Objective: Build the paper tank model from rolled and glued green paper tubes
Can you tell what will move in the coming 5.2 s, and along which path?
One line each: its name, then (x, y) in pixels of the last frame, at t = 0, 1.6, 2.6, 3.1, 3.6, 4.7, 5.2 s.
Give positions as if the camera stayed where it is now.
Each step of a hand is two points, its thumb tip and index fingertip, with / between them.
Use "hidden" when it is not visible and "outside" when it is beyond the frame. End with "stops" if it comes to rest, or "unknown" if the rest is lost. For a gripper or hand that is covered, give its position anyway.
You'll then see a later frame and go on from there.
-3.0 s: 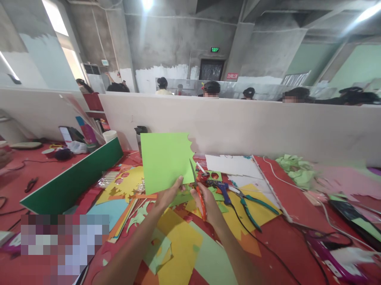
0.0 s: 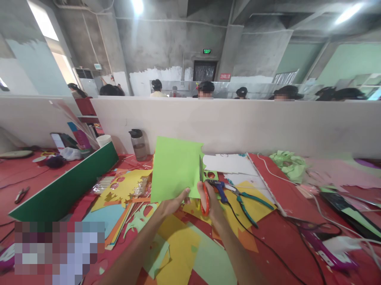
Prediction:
light green paper sheet: (177, 169) (183, 173) (177, 168) (163, 163) (150, 159) stops
red and yellow handled scissors: (204, 187) (210, 183) (202, 171) (203, 163) (203, 163) hidden hidden
jagged green paper strip: hidden hidden hidden hidden (204, 156) hidden (208, 169)
left hand: (187, 188)/(187, 206) (194, 194)/(192, 213) (185, 190)/(184, 206) unknown
right hand: (197, 181)/(199, 191) (204, 176)/(207, 187) (195, 163)/(200, 175) (197, 157)/(203, 169) (196, 156)/(199, 161) unknown

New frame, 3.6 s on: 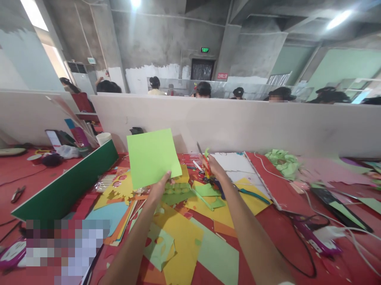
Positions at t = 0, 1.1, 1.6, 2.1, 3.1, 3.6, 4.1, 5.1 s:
light green paper sheet: (154, 158) (154, 157) (155, 158) (157, 157) (212, 159) (209, 156) (202, 153) (189, 147)
red and yellow handled scissors: (205, 162) hidden hidden (206, 206) (202, 215) stops
jagged green paper strip: (207, 154) hidden (211, 167) (211, 167) hidden hidden hidden hidden
left hand: (170, 171)/(173, 185) (170, 171)/(173, 186) (170, 172)/(172, 187) (172, 173)/(173, 186) (179, 178)/(182, 175) (172, 189)/(171, 171) (169, 172)/(168, 162) (174, 157)/(170, 158)

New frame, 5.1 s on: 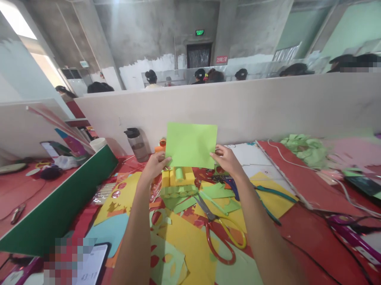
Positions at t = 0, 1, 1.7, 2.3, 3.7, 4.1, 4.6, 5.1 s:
light green paper sheet: (191, 146) (190, 152) (197, 166) (184, 191) (176, 177) (176, 179) (180, 176) (179, 171)
left hand: (174, 159)/(171, 160) (170, 155)/(171, 150) (173, 159)/(180, 148) (172, 163)/(175, 157) (165, 157)/(164, 155) (168, 162)/(170, 153) stops

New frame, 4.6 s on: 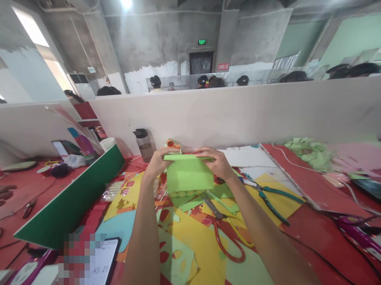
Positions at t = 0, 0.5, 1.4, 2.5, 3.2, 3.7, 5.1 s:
light green paper sheet: (189, 173) (188, 169) (182, 164) (184, 160) (185, 160) (187, 158) (195, 145)
left hand: (179, 160)/(181, 152) (179, 158)/(178, 153) (175, 162)/(172, 158) (175, 165)/(171, 159) (175, 164)/(172, 159) (177, 163)/(175, 156) (189, 160)/(184, 151)
right hand: (203, 159)/(195, 157) (200, 163)/(195, 152) (198, 166)/(195, 161) (200, 165)/(196, 157) (195, 163)/(192, 154) (199, 156)/(196, 153) unknown

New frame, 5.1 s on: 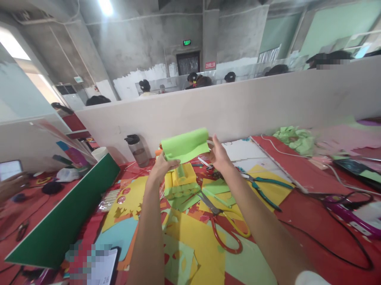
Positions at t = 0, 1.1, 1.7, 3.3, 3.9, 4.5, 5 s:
light green paper sheet: (186, 146) (173, 148) (173, 146) (170, 143) (168, 148) (157, 146) (165, 146)
red and yellow handled scissors: (217, 215) (218, 217) (230, 213) (191, 169) (189, 167) (195, 169) (204, 168)
left hand: (181, 160)/(175, 152) (178, 154)/(168, 143) (178, 153)/(167, 141) (178, 149)/(164, 137) (161, 147)/(158, 140) (165, 159)/(157, 144) (166, 158)/(160, 148)

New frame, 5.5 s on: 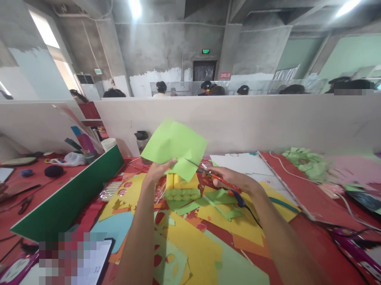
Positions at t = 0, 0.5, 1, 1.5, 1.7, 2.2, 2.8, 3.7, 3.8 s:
left hand: (176, 158)/(171, 148) (176, 158)/(171, 148) (177, 159)/(172, 150) (179, 160)/(175, 150) (179, 160)/(175, 151) (180, 161)/(176, 152) (182, 162)/(178, 152) (184, 164)/(181, 156) (185, 164)/(182, 157)
right hand: (209, 181)/(202, 170) (205, 180)/(204, 179) stops

